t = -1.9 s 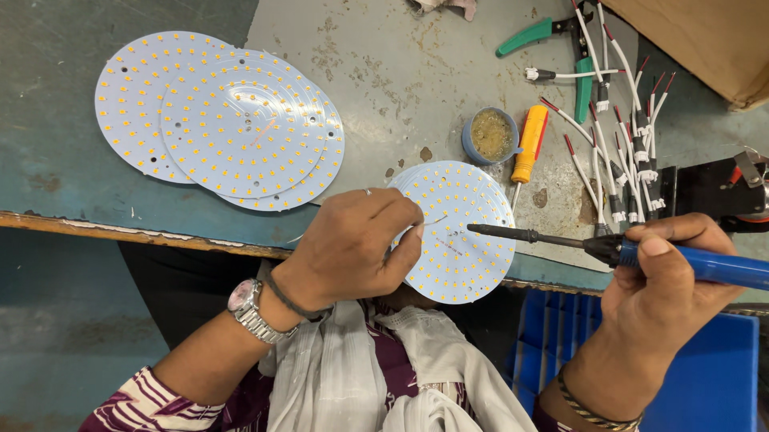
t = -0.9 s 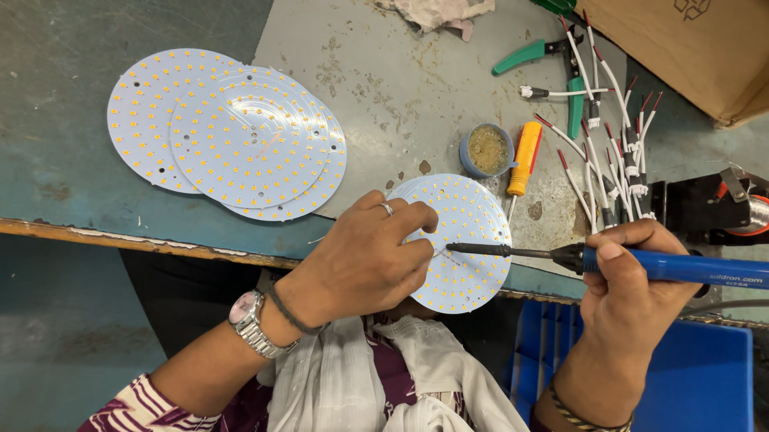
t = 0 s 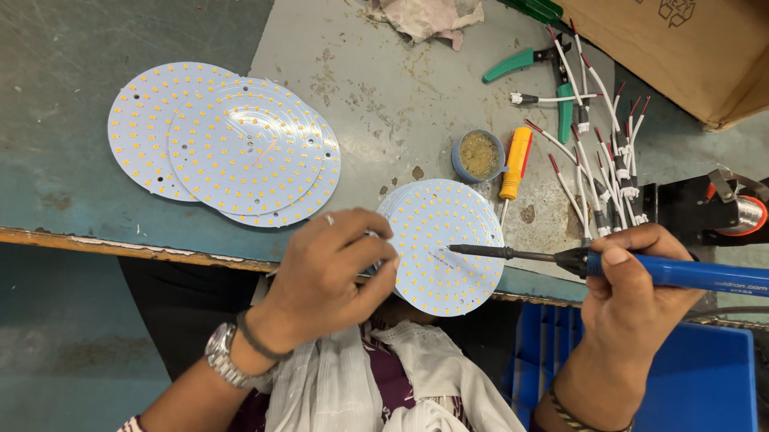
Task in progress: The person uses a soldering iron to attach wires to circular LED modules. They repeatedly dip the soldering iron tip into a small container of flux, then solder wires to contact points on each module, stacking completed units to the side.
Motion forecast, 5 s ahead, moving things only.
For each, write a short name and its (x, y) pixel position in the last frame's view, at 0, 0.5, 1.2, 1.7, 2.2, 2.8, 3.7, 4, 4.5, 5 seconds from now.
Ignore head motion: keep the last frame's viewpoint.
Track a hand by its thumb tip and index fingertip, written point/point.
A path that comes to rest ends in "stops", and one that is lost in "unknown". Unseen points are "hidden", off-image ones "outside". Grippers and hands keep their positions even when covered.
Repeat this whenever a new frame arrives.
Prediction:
blue soldering iron: (603, 264) (598, 273) (662, 273) (644, 268) (623, 266) (605, 261) (597, 255) (607, 257) (615, 258) (601, 263)
round white LED board: (445, 248) (445, 248) (361, 189) (266, 133) (273, 146) stops
thin solder wire: (392, 259) (408, 323) (329, 252) (268, 197) (353, 221) (438, 246) (439, 246) (436, 242) (432, 246) (435, 256)
left hand: (393, 265)/(384, 260) (405, 330)/(393, 327) (315, 273)/(307, 271) (268, 203)/(262, 214) (375, 240)/(369, 236) (426, 262)/(422, 255) (430, 257)/(425, 251) (425, 250)/(421, 244) (421, 259)/(416, 251) (424, 268)/(424, 256)
right hand: (615, 251)/(609, 259) (604, 256)/(601, 259) (718, 279)/(693, 283) (691, 269)/(675, 272) (653, 270)/(644, 276) (603, 244)/(601, 249) (604, 238)/(600, 245) (629, 247)/(618, 253) (630, 244)/(624, 251) (601, 247)/(600, 252)

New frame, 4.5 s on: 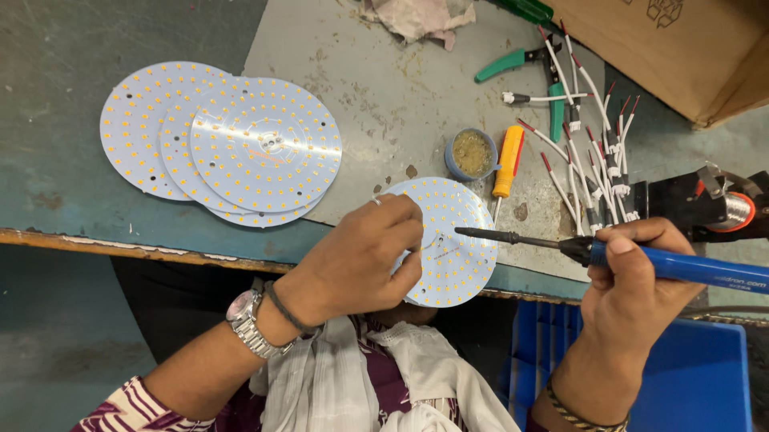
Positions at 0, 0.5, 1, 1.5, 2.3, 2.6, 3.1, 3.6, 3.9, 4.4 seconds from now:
blue soldering iron: (607, 254) (594, 259) (590, 260) (602, 265) (640, 281) (633, 283) (587, 266) (572, 242) (572, 237) (569, 233)
round white LED board: (437, 241) (437, 241) (437, 241) (437, 241) (365, 201) (170, 145) stops
thin solder wire: (427, 244) (430, 254) (431, 251) (392, 286) hidden hidden (412, 249) stops
left hand: (415, 256)/(410, 249) (418, 265)/(419, 254) (419, 261)/(417, 254) (397, 305)/(388, 303) (297, 264)/(296, 260) (277, 216)/(278, 212) (403, 260)/(401, 254) (404, 264)/(398, 260) (406, 264)/(400, 261) (407, 258)/(400, 256)
right hand: (622, 240)/(615, 247) (593, 243)/(592, 248) (589, 245)/(588, 248) (628, 254)/(613, 261) (686, 287)/(671, 282) (673, 285)/(656, 285) (599, 255)/(596, 259) (554, 227)/(555, 231) (549, 222)/(550, 224) (539, 219)/(543, 218)

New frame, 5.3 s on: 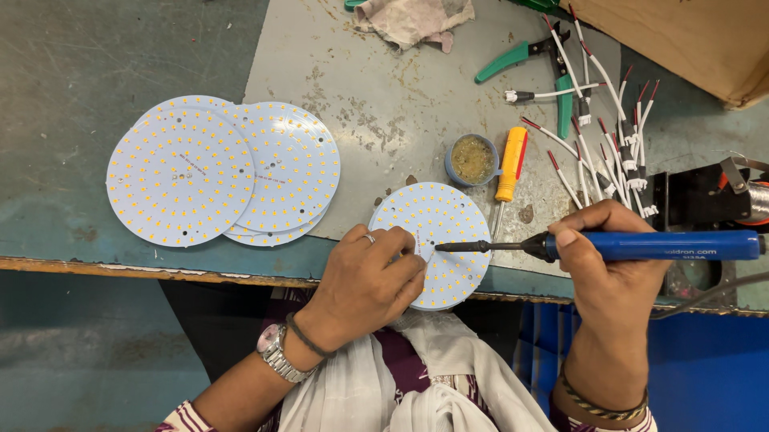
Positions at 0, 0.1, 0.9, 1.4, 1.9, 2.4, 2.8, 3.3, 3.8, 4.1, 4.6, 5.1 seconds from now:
blue soldering iron: (586, 246) (586, 246) (594, 248) (610, 251) (638, 265) (639, 265) (639, 263) (624, 266) (591, 261) (572, 245) (567, 239) (584, 245)
round white LED board: (430, 245) (430, 245) (430, 245) (427, 242) (405, 253) (408, 242) (379, 259) (211, 160) (235, 172) stops
thin solder wire: (428, 258) (428, 258) (397, 282) (392, 312) (350, 304) (328, 271) (290, 268) (231, 264) (414, 244) (417, 248) (421, 244) (429, 247)
left hand: (419, 275)/(414, 270) (420, 276)/(416, 270) (390, 291)/(384, 286) (379, 317)/(374, 315) (346, 305)/(348, 297) (323, 275)/(325, 269) (326, 292)/(328, 288) (218, 219)/(214, 215) (407, 254)/(403, 248) (410, 259)/(403, 257) (415, 254)/(411, 252) (422, 260)/(418, 256)
right hand: (561, 229)/(564, 233) (560, 230)/(563, 235) (599, 230)/(597, 236) (633, 237)/(629, 246) (680, 259)/(669, 262) (683, 258)/(670, 263) (682, 258)/(670, 261) (660, 258)/(648, 263) (579, 243)/(581, 243) (556, 230)/(556, 230) (545, 226)/(547, 226) (562, 231)/(565, 234)

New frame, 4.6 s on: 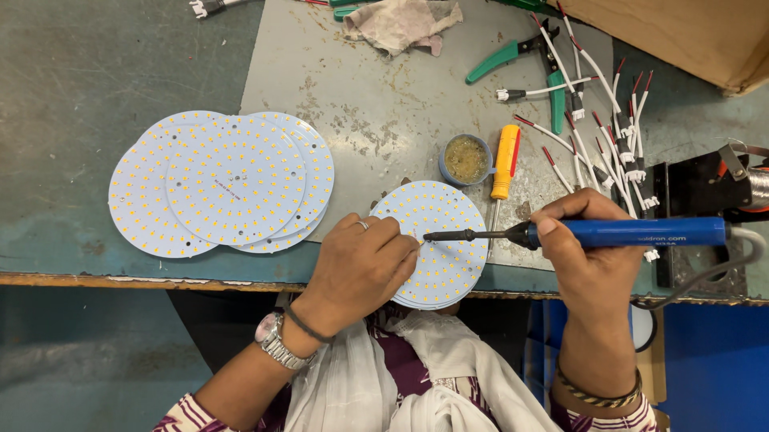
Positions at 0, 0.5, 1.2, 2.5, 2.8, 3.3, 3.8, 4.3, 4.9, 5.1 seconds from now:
blue soldering iron: (567, 234) (584, 240) (583, 242) (447, 287) (447, 287) (465, 277) (636, 249) (731, 257) (670, 241) (624, 241)
round white LED board: (428, 242) (428, 242) (428, 242) (428, 242) (428, 242) (428, 242) (428, 242) (394, 270) (247, 172) (201, 167)
thin solder wire: (421, 245) (429, 247) (431, 246) hidden hidden hidden (377, 324) (340, 303) (365, 286) (375, 279)
left hand: (416, 254)/(411, 252) (422, 260)/(418, 256) (426, 256)/(418, 255) (382, 290)/(385, 288) unknown
right hand: (544, 222)/(546, 221) (561, 226)/(564, 229) (557, 228)/(562, 232) (447, 328)/(443, 313) (465, 331)/(458, 313) (471, 316)/(473, 303) (585, 265)/(626, 260) (685, 263)/(730, 272) (647, 263)/(674, 248) (626, 278)/(630, 233)

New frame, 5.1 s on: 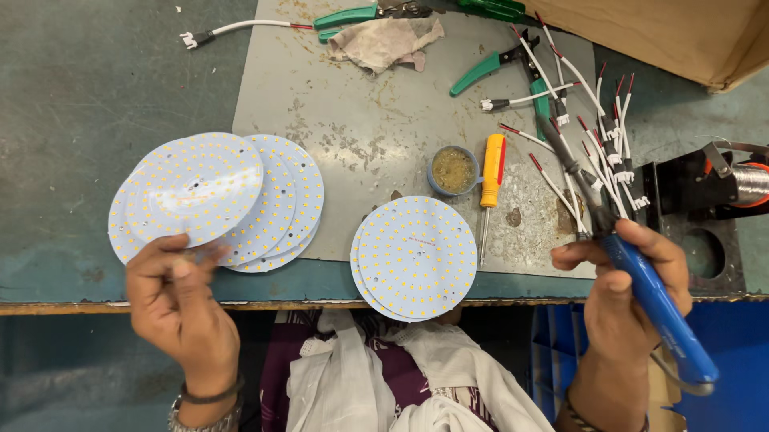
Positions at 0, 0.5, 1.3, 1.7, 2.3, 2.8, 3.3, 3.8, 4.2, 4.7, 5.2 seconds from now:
blue soldering iron: (615, 242) (601, 248) (581, 250) (579, 249) (595, 251) (570, 255) (588, 255) (584, 263) (590, 266) (592, 258) (590, 251)
round white LED board: (418, 257) (418, 257) (418, 257) (418, 257) (418, 257) (418, 257) (418, 257) (418, 257) (418, 257) (414, 259) (357, 273)
thin solder wire: (373, 291) (400, 270) (411, 259) (412, 255) (405, 258) (407, 260) (395, 260) hidden hidden hidden hidden
left hand: (190, 261)/(194, 262) (396, 274)/(388, 268) (401, 273)/(393, 268) (404, 268)/(395, 265) (393, 269)/(383, 268) (397, 270)/(388, 269) (390, 276)/(379, 274) (372, 322)/(378, 309) (392, 343)/(391, 336) (391, 334)/(386, 322) (305, 301)/(309, 301)
right hand: (619, 280)/(622, 234) (623, 255)/(605, 238) (573, 231)/(574, 236) (569, 229)/(571, 237) (595, 234)/(594, 238) (562, 237)/(560, 241) (586, 238)/(579, 248) (590, 243)/(585, 255) (595, 248)/(590, 257) (606, 241)/(592, 248) (615, 239)/(601, 249)

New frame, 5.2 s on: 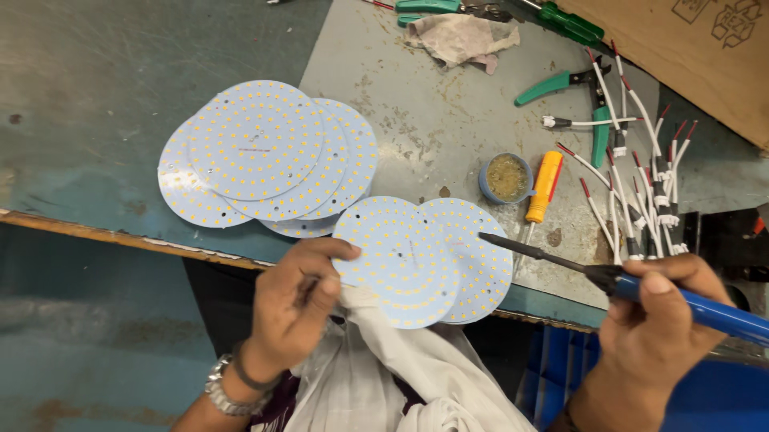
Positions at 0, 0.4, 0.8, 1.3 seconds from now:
blue soldering iron: (627, 287) (683, 275) (667, 285) (629, 253)
round white LED board: (395, 262) (357, 190) (283, 167) (283, 167)
left hand: (338, 279)/(340, 280) (307, 236)/(305, 233) (213, 262)/(211, 260) (177, 313)/(174, 322)
right hand: (658, 280)/(638, 287) (730, 290)/(700, 286) (708, 292)/(676, 296) (654, 268)/(634, 273)

